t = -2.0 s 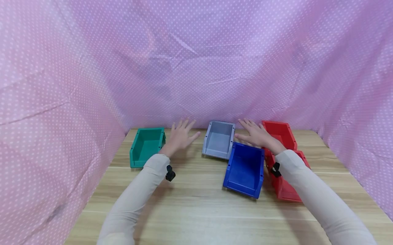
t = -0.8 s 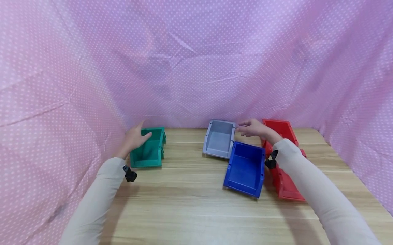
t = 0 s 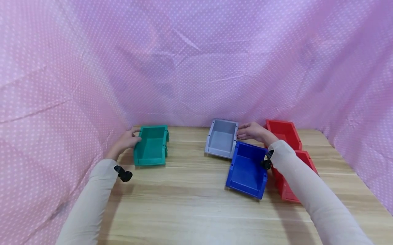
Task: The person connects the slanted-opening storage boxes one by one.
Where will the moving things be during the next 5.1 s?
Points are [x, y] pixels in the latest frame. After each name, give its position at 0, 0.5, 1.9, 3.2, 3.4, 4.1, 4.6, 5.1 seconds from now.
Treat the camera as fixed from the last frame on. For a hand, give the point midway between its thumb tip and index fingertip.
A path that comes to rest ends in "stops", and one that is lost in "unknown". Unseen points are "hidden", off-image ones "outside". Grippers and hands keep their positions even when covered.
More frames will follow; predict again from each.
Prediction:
green storage box: [152, 145] [157, 145] [167, 144] [172, 144] stops
gray storage box: [222, 139] [221, 138] [218, 136] [211, 128] [209, 132] [204, 137] stops
left hand: [138, 134] [144, 134] [154, 132] [159, 133] [160, 134] stops
right hand: [237, 131] [235, 131] [230, 131] [223, 124] [222, 128] [217, 133] stops

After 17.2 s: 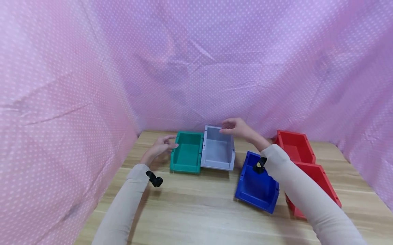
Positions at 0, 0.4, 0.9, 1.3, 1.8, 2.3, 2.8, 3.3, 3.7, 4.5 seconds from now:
right hand: [220, 129] [206, 137] [203, 140] [202, 141] [202, 144] [201, 145] [201, 147] [201, 148] [201, 150] [201, 151]

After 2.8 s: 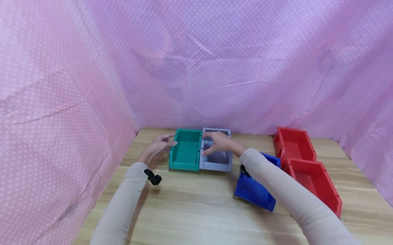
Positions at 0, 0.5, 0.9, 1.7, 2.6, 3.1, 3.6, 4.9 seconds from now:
right hand: [201, 146] [200, 147] [200, 148] [200, 150] [209, 141] [250, 144] [280, 165] [267, 160]

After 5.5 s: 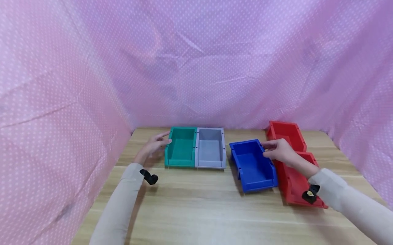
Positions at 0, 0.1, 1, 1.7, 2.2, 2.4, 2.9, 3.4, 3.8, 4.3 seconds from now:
blue storage box: [253, 165] [253, 165] [252, 141] [245, 139] [243, 140] stops
right hand: [262, 150] [263, 150] [264, 129] [257, 127] [256, 128] [256, 129] [254, 130] [254, 130] [254, 130] [246, 125]

